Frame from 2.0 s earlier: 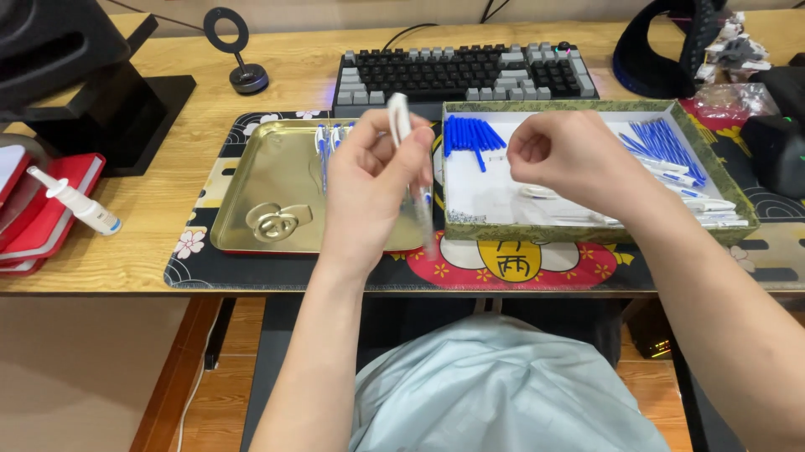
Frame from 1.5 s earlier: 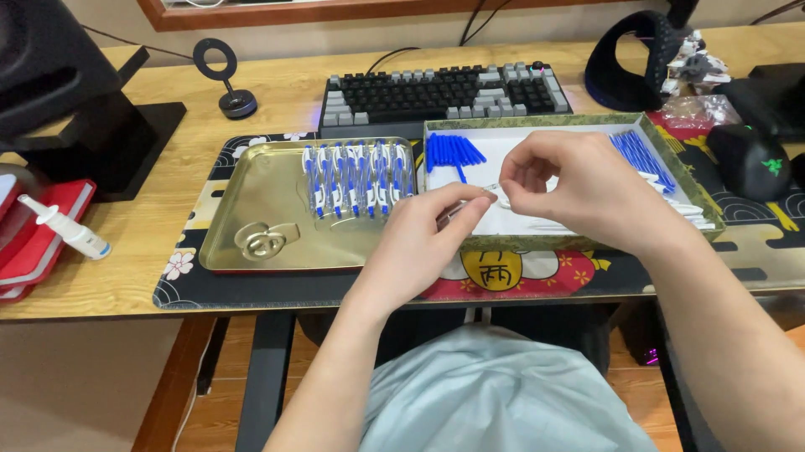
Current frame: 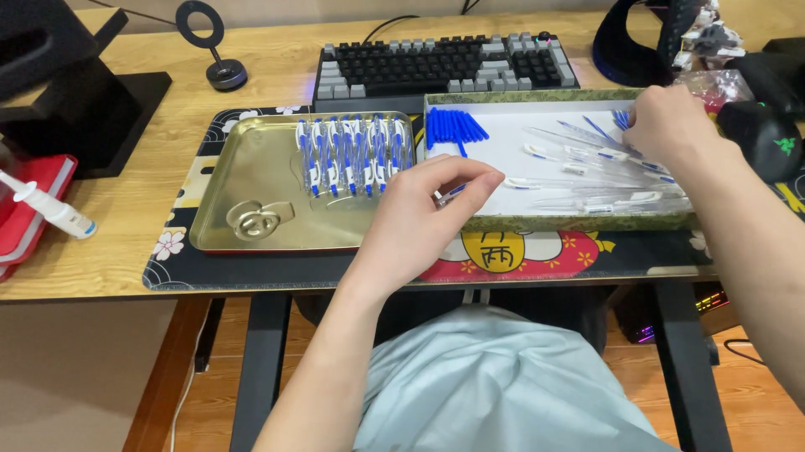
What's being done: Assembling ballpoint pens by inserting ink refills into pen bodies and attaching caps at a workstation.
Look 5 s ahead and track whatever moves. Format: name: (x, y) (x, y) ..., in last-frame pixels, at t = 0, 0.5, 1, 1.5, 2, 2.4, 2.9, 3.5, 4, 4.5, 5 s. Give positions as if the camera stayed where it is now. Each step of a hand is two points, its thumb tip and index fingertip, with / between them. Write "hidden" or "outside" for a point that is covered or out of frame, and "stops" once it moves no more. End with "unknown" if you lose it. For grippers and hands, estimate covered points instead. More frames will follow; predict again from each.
clear pen barrel with white clip: (449, 193) (452, 195) (440, 187) (454, 191) (463, 198) (446, 187) (442, 187) (437, 185) (436, 190) (411, 173) (422, 173)
thin blue ink refill: hidden hidden (532, 152) (505, 173) (510, 185) hidden hidden hidden hidden hidden hidden
blue pen plunger cap: hidden hidden hidden hidden hidden hidden hidden (498, 136) (499, 129) (488, 125) (535, 118)
left hand: (490, 179)/(500, 187) (494, 183)/(501, 190) (469, 174)/(474, 183) (484, 182)/(487, 183) (506, 193)/(493, 195) (482, 177)/(482, 180) (481, 178)/(475, 185) (474, 176)/(471, 181) (477, 179)/(471, 186) (445, 158)/(453, 156) (454, 160)/(464, 156)
right hand: (636, 133)/(638, 146) (634, 134)/(628, 128) (543, 151)/(528, 153) (528, 162)/(512, 153) (501, 151)/(475, 147) (475, 166)/(465, 151) (473, 158)/(483, 170) (506, 137)/(490, 132) (507, 130)/(499, 125) (516, 146)/(471, 117) (504, 124)/(487, 124)

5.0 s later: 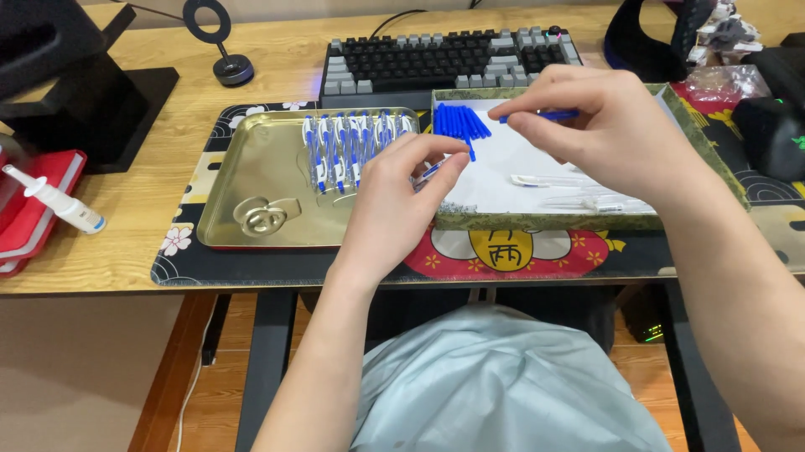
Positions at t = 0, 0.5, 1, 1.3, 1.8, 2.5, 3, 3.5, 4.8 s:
clear pen barrel with white clip: (428, 172) (433, 178) (448, 184) (436, 176) (435, 176) (433, 177) (399, 174) (398, 171) (407, 181)
blue pen plunger cap: (543, 116) (525, 132) (518, 130) (496, 130) (496, 134) (483, 147) (369, 115) (347, 116) (362, 127)
black computer mouse: (771, 136) (771, 136) (771, 136) (771, 136) (771, 136) (771, 136) (765, 124) (754, 138) (759, 143)
left hand: (460, 159)/(470, 154) (474, 160)/(481, 149) (487, 170)/(493, 162) (476, 161)/(480, 155) (479, 161)/(482, 153) (478, 155)/(487, 153) (352, 104)/(403, 138) (334, 103)/(380, 154) (362, 124)/(379, 155)
right hand: (512, 122)/(495, 122) (496, 146)/(494, 151) (489, 155)/(492, 140) (515, 99)/(515, 111) (513, 123)/(512, 119) (599, 123)/(581, 107) (752, 132)/(772, 105) (744, 155)/(755, 121) (750, 154)/(764, 124)

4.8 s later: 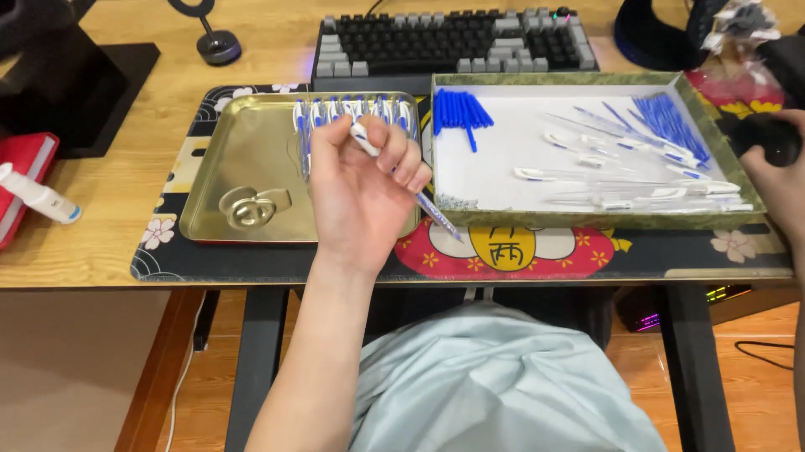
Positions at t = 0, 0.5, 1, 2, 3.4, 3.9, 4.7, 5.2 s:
clear pen barrel with white clip: (402, 180) (386, 144) (410, 187) (433, 188) (419, 196) (423, 194) (426, 201) (425, 206)
blue pen plunger cap: (353, 121) (337, 93) hidden hidden (389, 120) (395, 121) (397, 128) hidden
black computer mouse: (767, 138) (763, 138) (759, 138) (756, 133) (756, 137) (742, 136) stops
left hand: (353, 117)/(372, 151) (326, 86)/(368, 105) (389, 112)/(434, 142) (408, 120)/(447, 159) (375, 125)/(406, 171) (383, 124)/(413, 174) (384, 125)/(410, 186) (393, 127)/(405, 185)

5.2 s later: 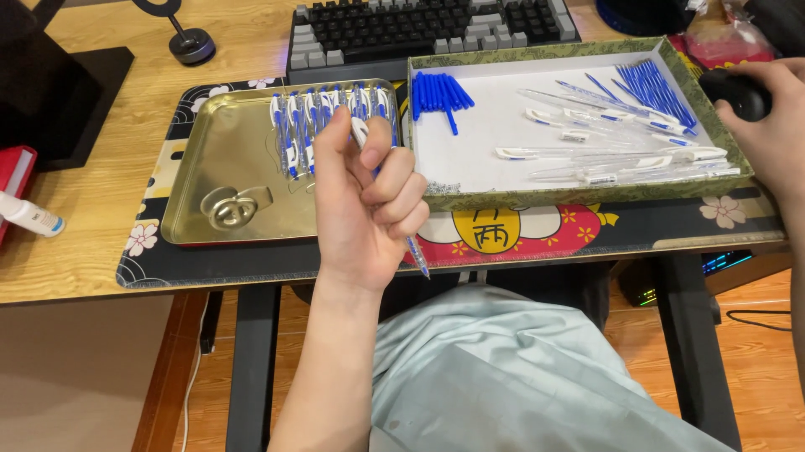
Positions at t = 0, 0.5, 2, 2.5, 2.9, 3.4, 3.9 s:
clear pen barrel with white clip: (389, 192) (386, 195) (425, 194) (431, 181) (405, 163) (408, 167) (421, 173)
blue pen plunger cap: hidden hidden (414, 122) (414, 102) (396, 75) (403, 80) (429, 85)
black computer mouse: (736, 94) (741, 93) (735, 91) (736, 91) (733, 91) (714, 82) (712, 82)
left hand: (348, 110)/(366, 171) (340, 122)/(358, 180) (402, 127)/(440, 179) (426, 140)/(446, 135) (386, 115)/(443, 104) (393, 122)/(441, 113) (425, 136)/(436, 130)
right hand: (726, 101)/(735, 67) (730, 100)/(740, 69) (722, 96)/(734, 64) (724, 96)/(733, 64) (722, 98)/(731, 63) (689, 96)/(709, 57) (684, 96)/(702, 53)

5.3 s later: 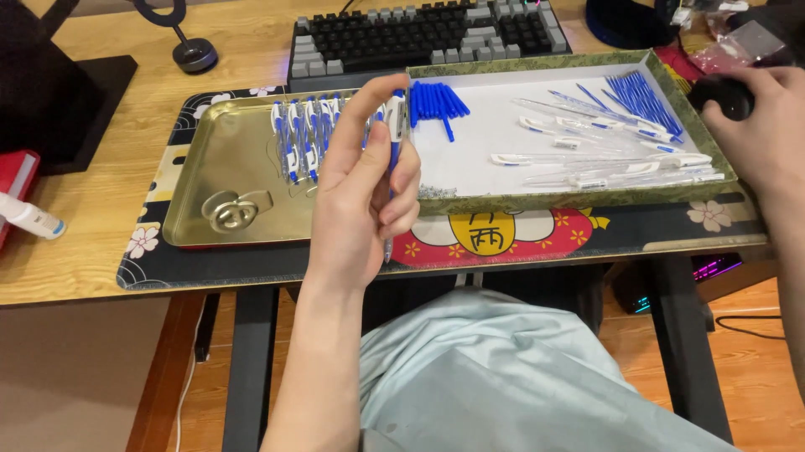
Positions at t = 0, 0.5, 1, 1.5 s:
clear pen barrel with white clip: (394, 169) (339, 112) (238, 159) (272, 143)
blue pen plunger cap: (399, 93) (341, 62) hidden hidden
left hand: (384, 124)/(404, 83) (335, 109)/(334, 102) (232, 168)/(231, 149) (267, 163)/(269, 147)

